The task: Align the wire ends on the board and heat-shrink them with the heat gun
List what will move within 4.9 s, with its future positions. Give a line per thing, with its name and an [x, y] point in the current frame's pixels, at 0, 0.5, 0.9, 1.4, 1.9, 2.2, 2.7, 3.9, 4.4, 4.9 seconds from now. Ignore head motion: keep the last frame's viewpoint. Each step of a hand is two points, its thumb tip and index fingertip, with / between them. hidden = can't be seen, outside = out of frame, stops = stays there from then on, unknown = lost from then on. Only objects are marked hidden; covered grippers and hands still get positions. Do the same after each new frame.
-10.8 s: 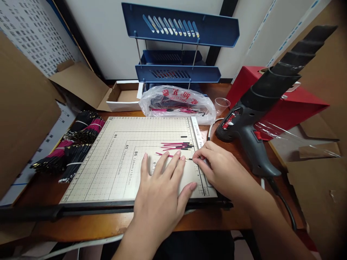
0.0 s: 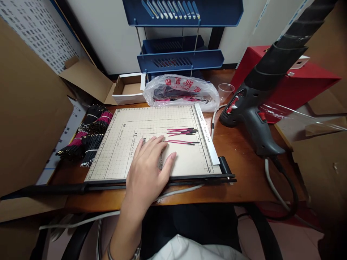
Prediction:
left hand: [172, 155]/[170, 146] [172, 155]/[170, 146] [172, 155]/[170, 147] [174, 156]/[171, 146] [175, 142]/[172, 139] [186, 149]/[179, 132] [185, 150]/[177, 131] [189, 146]/[183, 130] unknown

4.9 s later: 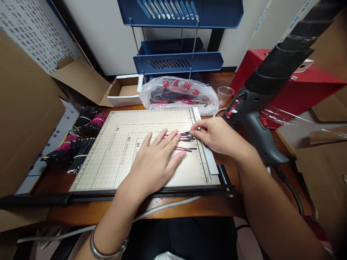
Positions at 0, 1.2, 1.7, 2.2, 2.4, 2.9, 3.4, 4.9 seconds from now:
left hand: [185, 153]/[181, 135] [186, 155]/[183, 135] [185, 154]/[181, 133] [178, 153]/[179, 133] [185, 168]/[182, 146] [193, 166]/[187, 143] [189, 155]/[186, 132] [212, 159]/[195, 134]
right hand: [192, 133]/[191, 136] [190, 134]/[187, 135] [190, 132]/[188, 135] [201, 101]/[199, 100] [192, 116]/[192, 118] [192, 137]/[192, 140] [195, 142]/[196, 142] [198, 134]/[196, 136]

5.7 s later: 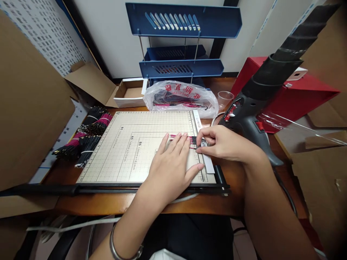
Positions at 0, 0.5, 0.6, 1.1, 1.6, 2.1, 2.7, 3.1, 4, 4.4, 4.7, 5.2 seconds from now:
left hand: [204, 164]/[190, 139] [212, 170]/[194, 140] [213, 171]/[194, 142] [212, 163]/[195, 137] [194, 155]/[184, 128] [194, 143]/[185, 126] [202, 158]/[192, 137] [202, 158]/[191, 137] [205, 165]/[196, 141] [205, 166]/[197, 141] [203, 161]/[196, 141] [204, 161]/[198, 139]
right hand: [198, 152]/[200, 148] [198, 135]/[200, 134] [199, 130]/[200, 133] [197, 134]/[196, 135] [197, 136]/[197, 135] [197, 137]/[197, 138] [197, 139]/[197, 138] [197, 144]/[195, 138] [198, 137]/[198, 139] [201, 132]/[199, 135] stops

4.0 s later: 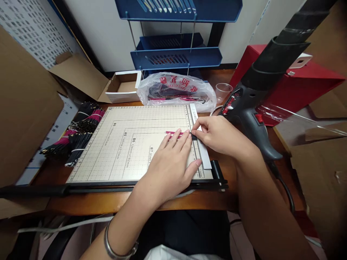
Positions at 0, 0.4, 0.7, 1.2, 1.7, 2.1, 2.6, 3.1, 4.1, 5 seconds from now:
bunch of pink wires with black tips: [179, 134] [180, 134] [177, 135] [175, 136] [175, 136] [175, 135] [172, 137] [172, 136] [173, 136] [181, 136]
left hand: [201, 161]/[192, 136] [201, 162]/[193, 136] [200, 157]/[193, 136] [200, 157]/[194, 135] [200, 159]/[196, 135] [201, 158]/[197, 134] [162, 156]/[159, 134] [165, 140]/[169, 127] [170, 143]/[172, 133] [190, 162]/[180, 135]
right hand: [194, 132]/[194, 134] [198, 127]/[195, 130] [197, 126]/[194, 130] [198, 125]/[195, 128] [199, 125]/[196, 128] [203, 127]/[198, 122] [166, 151]/[177, 128] [167, 153]/[178, 132] [169, 153]/[178, 131] [174, 156]/[178, 133]

